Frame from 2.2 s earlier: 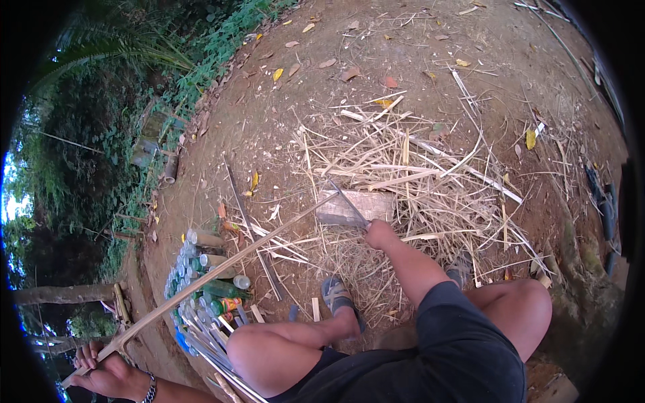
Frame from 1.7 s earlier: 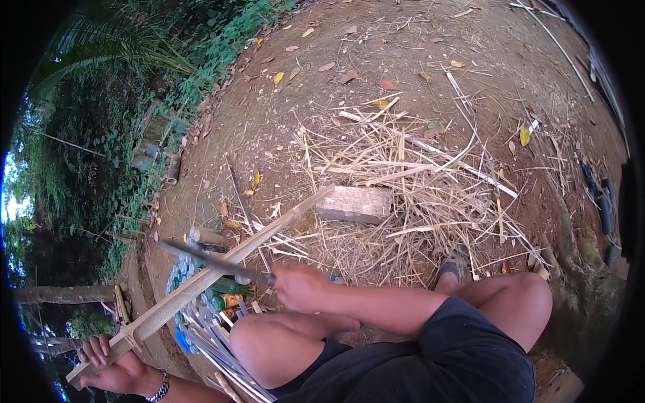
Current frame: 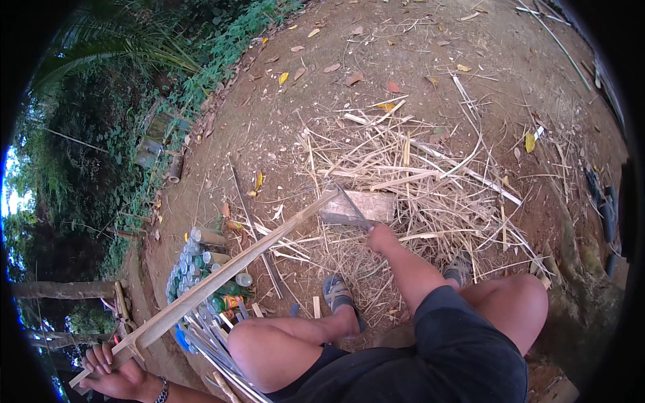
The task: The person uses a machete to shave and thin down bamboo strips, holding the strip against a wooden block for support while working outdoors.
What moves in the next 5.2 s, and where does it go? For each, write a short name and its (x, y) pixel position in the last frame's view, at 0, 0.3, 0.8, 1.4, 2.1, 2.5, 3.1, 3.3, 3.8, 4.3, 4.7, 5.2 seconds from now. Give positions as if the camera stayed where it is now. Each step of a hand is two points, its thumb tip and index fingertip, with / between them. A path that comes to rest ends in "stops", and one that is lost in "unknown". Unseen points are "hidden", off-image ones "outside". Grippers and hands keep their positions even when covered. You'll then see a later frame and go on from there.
long bamboo strip: (210, 284) (216, 287) (262, 258) (448, 129) (192, 254) (170, 272) (111, 298) (74, 301) (143, 307) (161, 335) (155, 351) outside
machete with reddish handle: (358, 214) (371, 211) (421, 168) (546, 82) (384, 129) (386, 140) (419, 158) (444, 161) (394, 181) (264, 280) (320, 237) (202, 346)
left hand: (80, 379)/(94, 369) (99, 376)/(106, 364) (141, 348)/(143, 329) (191, 215)/(206, 182) (123, 146)/(138, 121) (102, 200)/(103, 159) unknown
right hand: (368, 234)/(370, 229) (353, 227)/(355, 228) (401, 163)/(401, 165) (463, 120)/(479, 106) (333, 209)/(353, 170) (340, 216)/(358, 181) (379, 218)/(393, 190) (399, 215)/(414, 188) (383, 258)/(396, 227) (324, 343)/(348, 327) (334, 317)/(344, 279) (289, 402)/(288, 373)

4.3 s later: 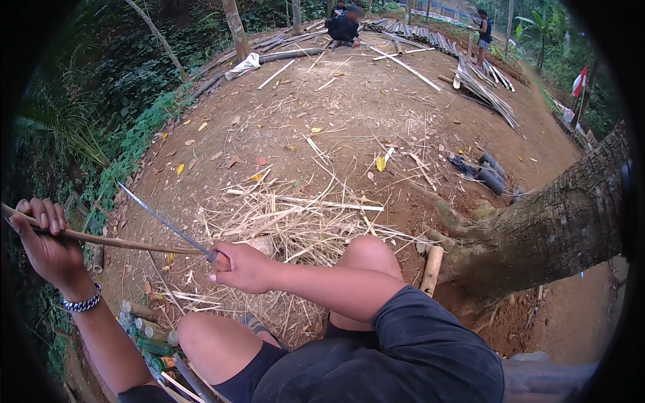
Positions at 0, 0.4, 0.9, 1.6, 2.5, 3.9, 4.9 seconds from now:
long bamboo strip: (126, 244) (121, 251) (100, 295) (135, 334) (150, 341) (142, 311) (148, 293)
machete with reddish handle: (176, 232) (201, 214) (142, 287) (155, 335) (190, 327) (223, 287) (254, 255)
left hand: (18, 218)/(31, 209) (20, 249)/(34, 233) unknown
right hand: (215, 280)/(226, 267) (216, 260)/(220, 246) (201, 328)/(196, 303) (220, 348)/(210, 331) (238, 335)/(235, 325) (259, 291)/(256, 286) (273, 272)/(276, 270)

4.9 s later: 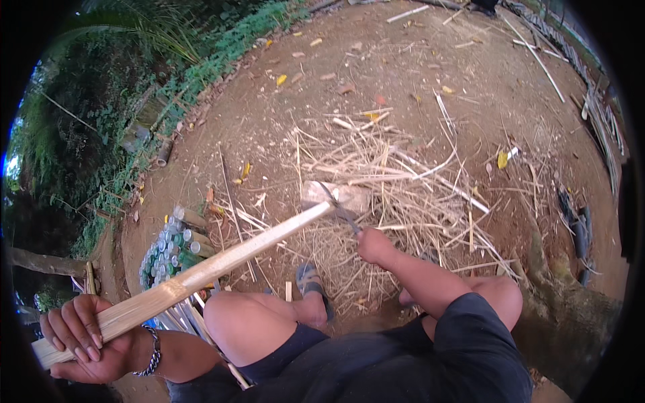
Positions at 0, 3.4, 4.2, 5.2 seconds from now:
long bamboo strip: (202, 274) hidden (187, 255) (203, 241)
machete with reddish handle: (345, 214) (371, 249) (365, 251) (363, 251)
right hand: (359, 241)/(363, 239) (356, 278)/(364, 281) (351, 279)/(364, 282) (351, 282)/(362, 282)

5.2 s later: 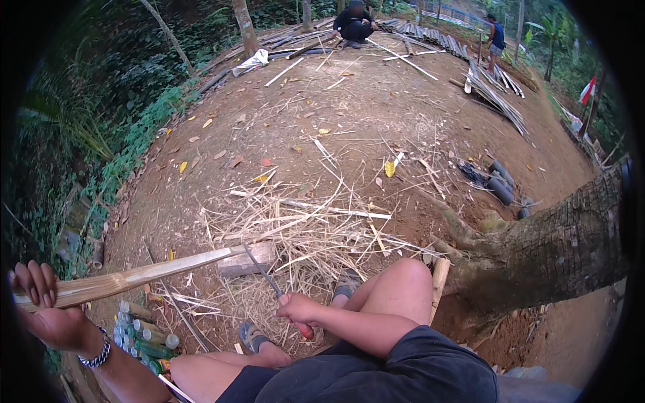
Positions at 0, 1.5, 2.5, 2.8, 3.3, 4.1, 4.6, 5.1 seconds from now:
long bamboo strip: (136, 276) (127, 291) (127, 330) (126, 332) (121, 341) (137, 370) (154, 373) (147, 357)
machete with reddish handle: (274, 286) (274, 288) (228, 298) (229, 297) (246, 286) (149, 347) (197, 315) (177, 326)
right hand: (275, 315)/(285, 312) (276, 315)/(285, 313) (257, 333)/(259, 321) (257, 334)/(260, 323) (265, 323)/(268, 313) (217, 366)/(215, 353) (242, 340)/(240, 329) (236, 339)/(235, 332)

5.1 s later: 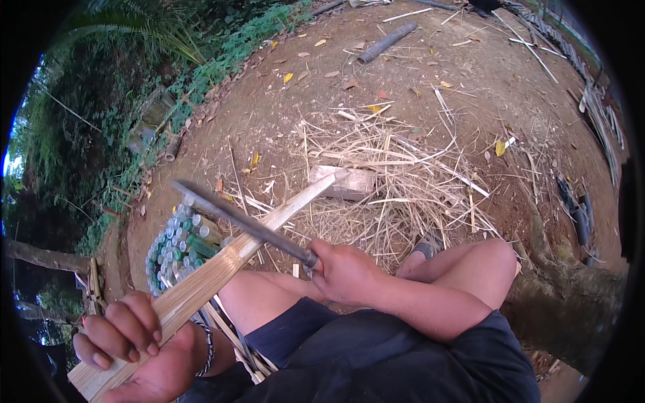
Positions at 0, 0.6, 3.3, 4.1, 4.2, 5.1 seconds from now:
long bamboo strip: (222, 265) (226, 222) hidden (210, 198) (213, 204) (219, 210)
machete with reddish handle: (257, 230) (341, 188) (365, 185) (367, 191) (324, 187) (311, 191)
left hand: outside/(106, 355) (76, 363)/(81, 300) unknown
right hand: (321, 262)/(322, 254) (355, 218)/(357, 213) (372, 204)/(373, 203) (369, 206)/(372, 203) (345, 219)/(347, 214) (344, 213)/(346, 208)

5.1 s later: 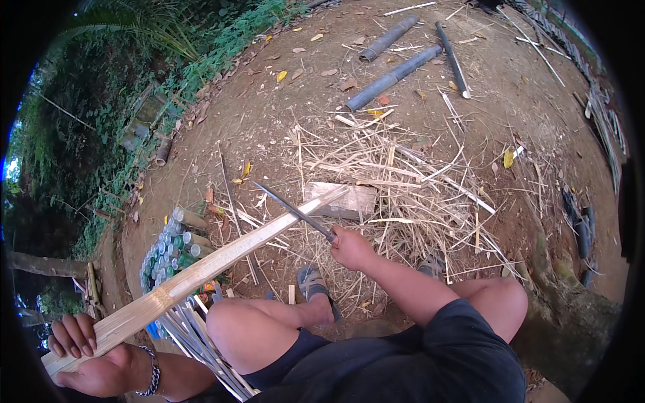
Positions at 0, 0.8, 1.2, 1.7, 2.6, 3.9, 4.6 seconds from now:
long bamboo strip: (200, 273) (195, 283) (166, 306) (174, 350) (168, 387) (216, 342) (217, 301)
machete with reddish handle: (304, 218) (323, 218) (348, 218) (285, 245) (260, 265) (324, 239) (254, 249)
right hand: (341, 243)/(343, 236) (349, 243)/(351, 236) (348, 244)/(352, 237) (316, 290)/(319, 276) (295, 319)/(304, 302) (331, 284)/(337, 274) (313, 285)/(314, 272)

